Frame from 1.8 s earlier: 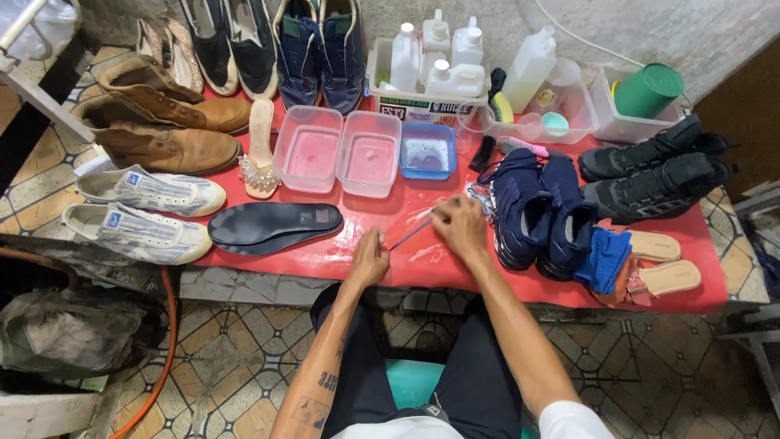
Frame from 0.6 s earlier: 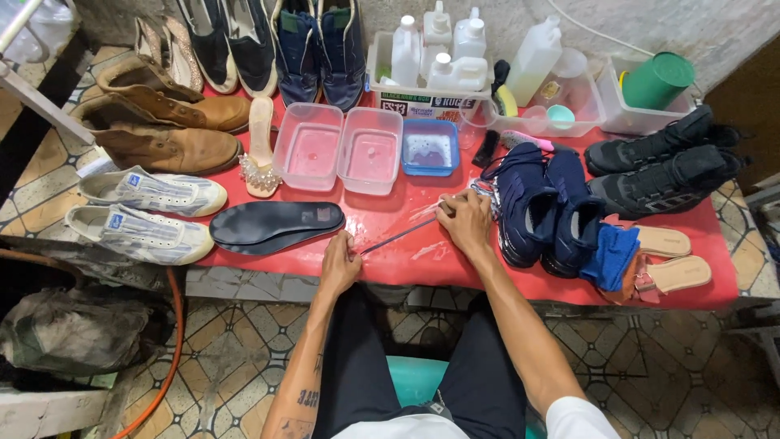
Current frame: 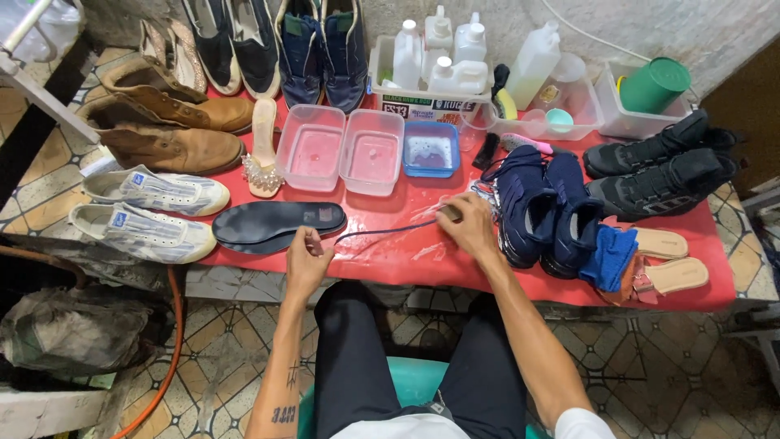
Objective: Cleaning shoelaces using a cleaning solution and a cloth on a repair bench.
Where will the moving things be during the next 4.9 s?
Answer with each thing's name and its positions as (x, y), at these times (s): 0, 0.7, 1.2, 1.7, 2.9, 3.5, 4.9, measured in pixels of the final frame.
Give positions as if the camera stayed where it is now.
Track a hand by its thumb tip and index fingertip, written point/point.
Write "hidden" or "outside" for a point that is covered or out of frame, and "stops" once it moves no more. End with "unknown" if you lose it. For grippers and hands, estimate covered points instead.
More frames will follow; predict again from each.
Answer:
dark navy shoelace: (384, 230) (432, 220) (416, 229) (393, 242) (399, 236) (407, 234) (411, 233)
small wooden brush: (450, 213) (408, 270) (468, 222) (408, 229) (425, 211) (445, 210) (432, 150)
left hand: (330, 253)/(318, 243) (386, 225)/(411, 231) (379, 242)/(378, 241) (391, 246)/(386, 248) (376, 243)/(369, 247) stops
right hand: (438, 215)/(440, 205) (394, 287)/(388, 246) (452, 224)/(462, 198) (397, 235)/(400, 221) (419, 210)/(422, 200) (439, 208)/(441, 202) (421, 150)/(433, 139)

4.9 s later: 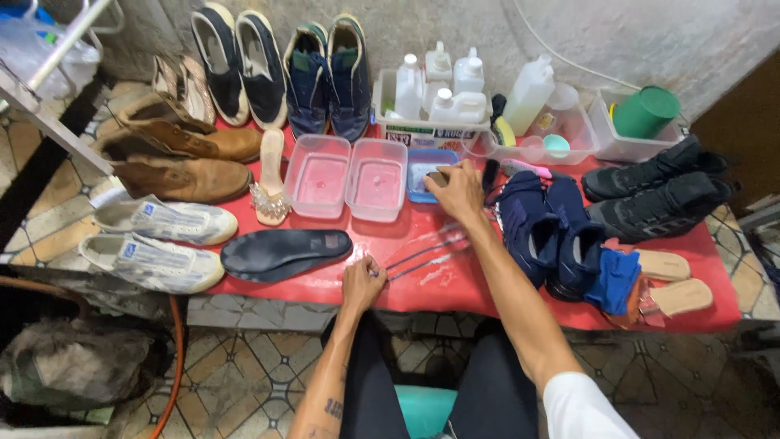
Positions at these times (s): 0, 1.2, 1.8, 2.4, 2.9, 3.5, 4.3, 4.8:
dark navy shoelace: (417, 260) (409, 274) (443, 273) (539, 212) (577, 192) (659, 306) (528, 296) (395, 261)
left hand: (383, 270)/(376, 274) (385, 260)/(381, 258) (394, 236)/(385, 231) (550, 94)/(541, 80) (596, 44)/(579, 39) (559, 80)/(578, 56) (391, 93)/(378, 93) (264, 248)/(261, 246)
right hand: (426, 179)/(437, 169) (429, 267)/(429, 266) (467, 276)/(466, 276) (475, 268)/(474, 270) (469, 265)/(470, 257) (539, 117)/(538, 94) (473, 182)/(462, 190) (463, 248)/(461, 243)

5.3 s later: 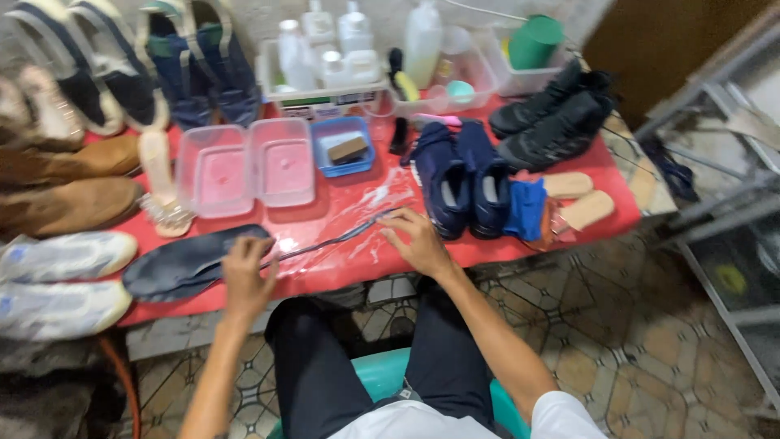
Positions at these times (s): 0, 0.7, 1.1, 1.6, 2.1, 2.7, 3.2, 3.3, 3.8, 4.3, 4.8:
dark navy shoelace: (311, 246) (298, 251) (269, 260) (187, 295) (187, 295) (238, 271) (240, 265) (234, 261) (232, 270) (242, 269) (251, 278)
blue cloth: (526, 209) (525, 206) (439, 167) (342, 218) (352, 229) (353, 215) (367, 225) (380, 216) (339, 221) (390, 211) (330, 235)
left hand: (276, 259)/(275, 243) (364, 234)/(363, 225) (374, 226)/(364, 207) (331, 242)/(322, 230) (345, 213)/(342, 211) (320, 252)/(319, 247) (305, 254)/(304, 251) (297, 257)/(295, 254) (325, 249)/(324, 241) stops
right hand: (382, 230)/(377, 223) (522, 213)/(542, 206) (449, 171)/(450, 161) (361, 204)/(359, 181) (340, 258)/(344, 214) (361, 226)/(346, 213) (363, 239)/(353, 230) (375, 227)/(369, 221) (349, 232)/(328, 218) (395, 226)/(379, 214) (347, 242)/(322, 230)

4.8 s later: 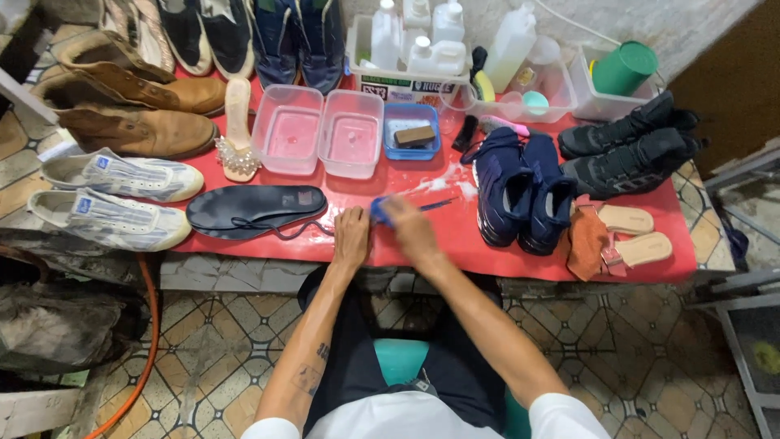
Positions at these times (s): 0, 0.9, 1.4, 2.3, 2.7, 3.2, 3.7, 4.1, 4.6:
dark navy shoelace: (322, 227) (316, 226) (312, 234) (312, 228) (326, 238) (336, 245) (362, 214) (308, 243) (348, 258)
blue cloth: (383, 211) (452, 194) (415, 215) (374, 224) (376, 222) (388, 214) (421, 182) (482, 174) (412, 209)
left hand: (367, 228)/(368, 220) (373, 222)/(368, 223) (375, 221)/(370, 223) (365, 224)/(364, 219) (362, 229)/(364, 223) (379, 217)/(372, 228) (348, 214)/(345, 223) (353, 208)/(362, 214) (399, 203)/(405, 207)
right hand: (397, 222)/(377, 205) (456, 199)/(447, 194) (426, 199)/(438, 180) (376, 228)/(370, 212) (379, 225)/(377, 213) (393, 216)/(391, 211) (431, 183)/(424, 181) (500, 153)/(490, 154) (410, 194)/(400, 190)

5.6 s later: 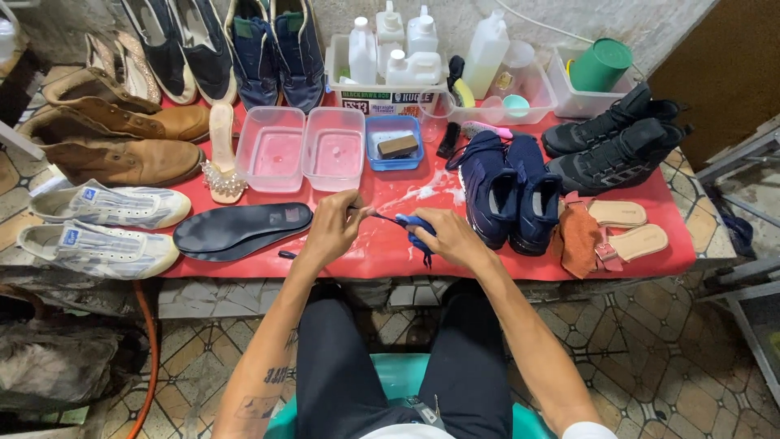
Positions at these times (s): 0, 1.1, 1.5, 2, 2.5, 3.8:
dark navy shoelace: (375, 216) (294, 245) (301, 248) (309, 246) (298, 247) (292, 248)
blue cloth: (418, 232) (454, 252) (443, 215) (392, 241) (421, 237) (405, 221)
left hand: (370, 211)/(360, 218) (346, 229)/(342, 228) (375, 231)/(374, 226) (380, 228)/(381, 221) (379, 226)/(375, 232) (391, 225)/(391, 226)
right hand: (415, 230)/(410, 229) (458, 239)/(456, 232) (438, 211)/(438, 220) (374, 227)/(378, 237) (420, 242)/(425, 239) (396, 203)/(406, 228)

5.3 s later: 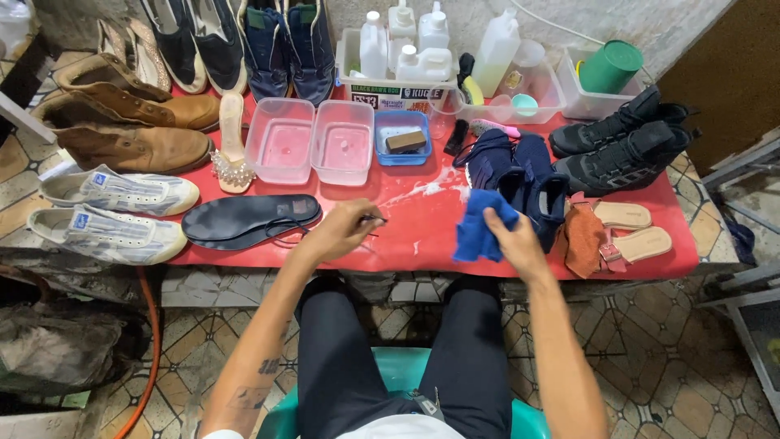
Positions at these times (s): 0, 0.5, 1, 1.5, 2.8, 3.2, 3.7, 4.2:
dark navy shoelace: (300, 234) (304, 237) (319, 241) (385, 245) (389, 250) (402, 247) (407, 263) (391, 269)
blue cloth: (481, 227) (443, 220) (423, 228) (447, 223) (426, 185) (438, 173) (424, 170) (439, 185)
left hand: (378, 225)/(379, 225) (380, 207)/(384, 207) (399, 224)/(387, 219) (388, 177)/(383, 163) (428, 152)/(429, 141) (442, 138)/(443, 127) (405, 152)/(404, 153) (352, 172)/(345, 167)
right hand: (477, 207)/(481, 229) (447, 187)/(445, 212) (402, 217)/(406, 214) (427, 217)/(431, 223) (446, 164)/(426, 159) (427, 153)/(425, 165) (419, 172)/(427, 194) (433, 184)/(443, 211)

